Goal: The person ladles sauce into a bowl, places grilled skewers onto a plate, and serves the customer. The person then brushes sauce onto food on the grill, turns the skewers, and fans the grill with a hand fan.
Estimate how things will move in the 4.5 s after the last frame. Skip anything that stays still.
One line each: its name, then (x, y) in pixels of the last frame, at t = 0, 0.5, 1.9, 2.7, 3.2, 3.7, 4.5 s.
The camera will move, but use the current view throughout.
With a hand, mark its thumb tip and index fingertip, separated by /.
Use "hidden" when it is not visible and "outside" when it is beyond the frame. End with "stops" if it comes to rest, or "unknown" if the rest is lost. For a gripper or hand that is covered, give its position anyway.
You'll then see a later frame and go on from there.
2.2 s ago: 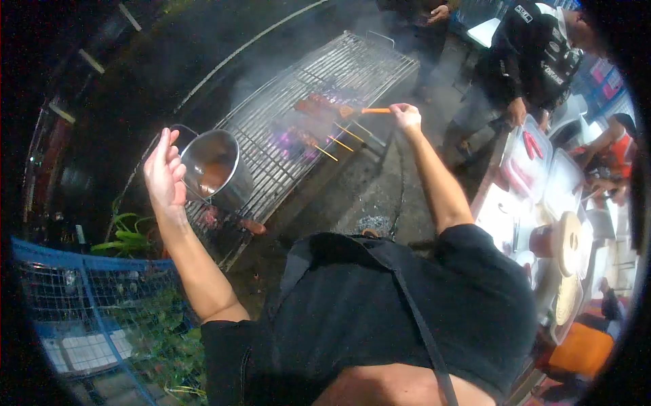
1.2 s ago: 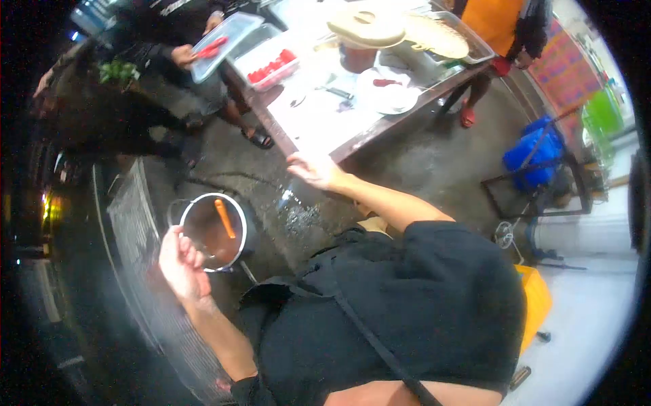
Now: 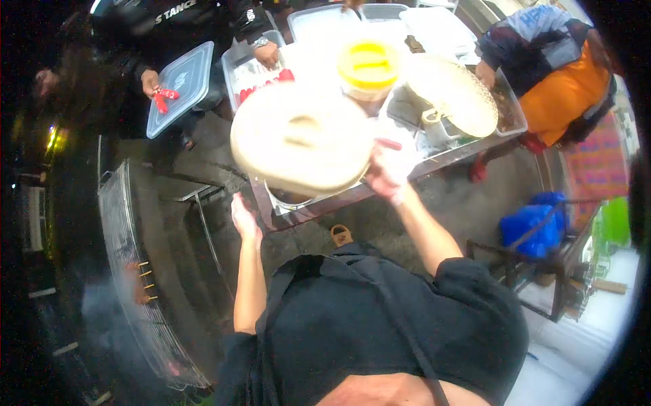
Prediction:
beige oval lid: (302, 138) (306, 173) hidden (263, 236) stops
woven hand fan: (454, 94) (454, 94) (180, 319) (163, 312) (171, 319) (174, 305) (160, 304)
left hand: (235, 196)/(241, 194) (295, 200)/(278, 200) outside/(193, 400) outside (261, 403)/(260, 396) (269, 401)/(268, 395) (272, 401)/(272, 396)
right hand: (376, 155)/(367, 141) (409, 148)/(419, 133) outside (157, 401)/(155, 401) (156, 402)/(154, 399) (159, 392)/(155, 391) (148, 386)/(146, 386)

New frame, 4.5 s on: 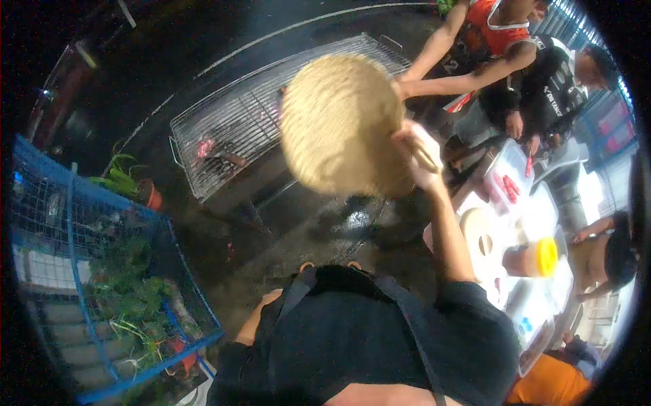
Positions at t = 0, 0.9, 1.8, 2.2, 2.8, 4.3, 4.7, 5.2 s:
woven hand fan: (346, 126) (347, 94) (418, 153) (450, 136) (236, 39) (197, 47) (194, 44) (203, 37)
thin meat skewer: hidden (295, 101) (295, 101) (295, 101) (295, 101) (276, 88) (272, 88) (278, 89)
left hand: (287, 303)/(286, 298) (285, 299)/(282, 295) (330, 226)/(332, 226) (362, 170)/(366, 161) (206, 36)/(201, 14) (183, 38)/(188, 35) stops
right hand: (403, 141)/(398, 135) (365, 122)/(365, 120) (406, 118)/(399, 110) (411, 117)/(407, 110) (357, 191)/(365, 153) (284, 94)/(286, 96) (290, 99)/(291, 100) (292, 98)/(294, 96)

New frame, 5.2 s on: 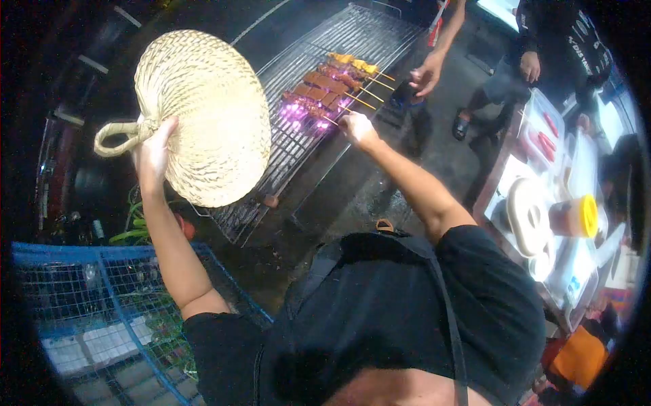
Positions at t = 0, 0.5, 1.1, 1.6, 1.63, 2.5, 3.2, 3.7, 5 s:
woven hand fan: (202, 119) (208, 127) (213, 125) (217, 123) (216, 122) (218, 118) (219, 117) (220, 116) (345, 122)
skewer of yellow pieces: (354, 63) (354, 63) (354, 63) (354, 63) (354, 63) (354, 63) (356, 62) (349, 68) (400, 45)
left hand: (174, 116)/(164, 102) (173, 129)/(165, 118) unknown
right hand: (341, 128)/(343, 124) (356, 114)/(357, 113) (356, 110)/(355, 108) (370, 93)/(370, 94) (370, 94)/(370, 95) (380, 86)/(380, 88) (391, 76)/(391, 75) (394, 78)/(391, 76) (436, 250)/(436, 244)

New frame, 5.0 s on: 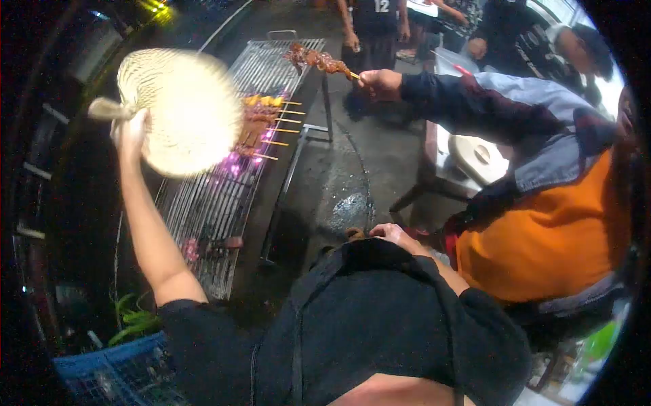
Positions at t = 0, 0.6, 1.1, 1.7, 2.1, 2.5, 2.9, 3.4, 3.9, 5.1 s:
woven hand fan: (181, 113) (136, 148) (140, 189) (142, 133) (153, 120) (158, 113) (192, 75) (211, 59) (335, 43) (299, 270)
chunky brown meat skewer: (317, 60) (317, 60) (317, 60) (297, 48) (309, 50) (293, 47) (312, 53) stops
left hand: (146, 110)/(137, 108) (114, 144)/(106, 141) (102, 195)/(99, 185) (103, 145)/(94, 140) (115, 124)/(102, 124) (119, 117)/(108, 116) (149, 81)/(139, 79) (181, 51)/(165, 51) (314, 26)/(296, 4) (491, 90)/(482, 83)
right hand: (372, 240)/(372, 235) (361, 245)/(362, 239) (346, 227)/(345, 219) (329, 56)/(330, 56) (341, 53)/(341, 57) (331, 34)/(334, 40) (322, 131)/(326, 138) (409, 130)/(410, 129) (459, 127)/(472, 108) (496, 78)/(495, 76)

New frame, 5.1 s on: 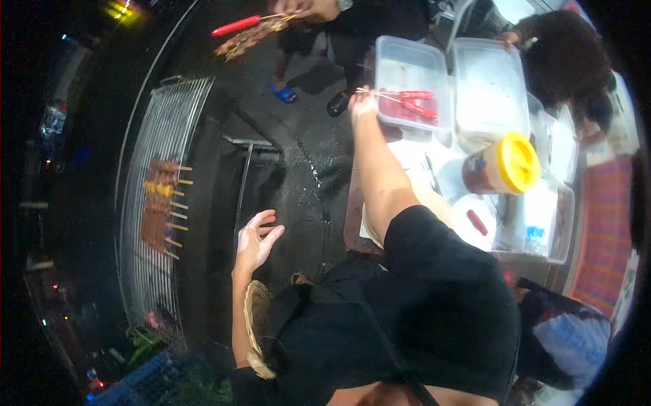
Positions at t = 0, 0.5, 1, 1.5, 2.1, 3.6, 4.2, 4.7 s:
pair of red hot dog skewers: (417, 103) (385, 130) (168, 354) (166, 366) (156, 346) (147, 345) (137, 333) (137, 334)
left hand: (281, 229)/(272, 212) (211, 336)/(204, 321) (159, 396)/(154, 385) (155, 394)/(152, 387) (140, 375)/(138, 372) (133, 369)/(134, 368) stops
right hand: (374, 92)/(372, 89) (320, 213)/(319, 206) (208, 397)/(205, 395) (191, 394)/(189, 389) (174, 375)/(173, 371) (157, 372)/(158, 369) (149, 367)/(149, 365) (151, 367)/(149, 364)

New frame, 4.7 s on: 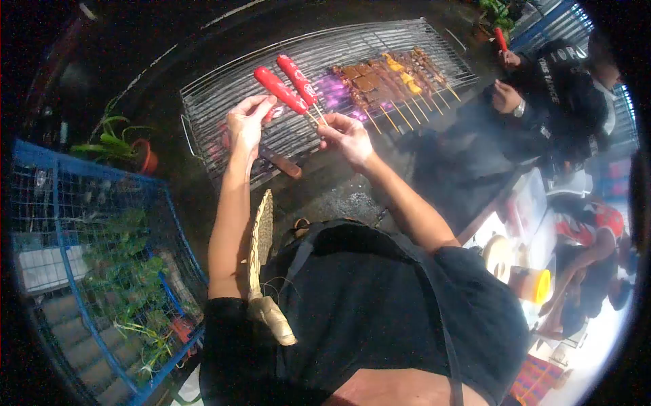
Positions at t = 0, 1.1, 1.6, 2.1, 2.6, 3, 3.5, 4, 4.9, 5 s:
pair of red hot dog skewers: (289, 85) (291, 75) (289, 51) (304, 50) (307, 96) (323, 100) (331, 100) (334, 95) (326, 90) (320, 92)
plastic hot dog wrapper: (270, 114) (294, 131) (292, 147) hidden hidden hidden hidden hidden hidden hidden
left hand: (273, 100)/(272, 95) (298, 133)/(295, 129) (294, 151)/(292, 150) (243, 125)/(232, 126) (264, 81)/(272, 73) (281, 78)/(282, 80) (288, 87)/(289, 77) (305, 94)/(304, 92) (295, 82)/(295, 84) (302, 86)/(297, 85)
right hand: (319, 130)/(316, 125) (310, 111)/(309, 112) (303, 88)/(295, 88) (330, 85)/(326, 86) (345, 133)/(334, 138) (359, 135)/(353, 138) (362, 138)/(353, 144) (360, 131)/(352, 133) (351, 128)/(348, 127) (347, 128)/(345, 127)

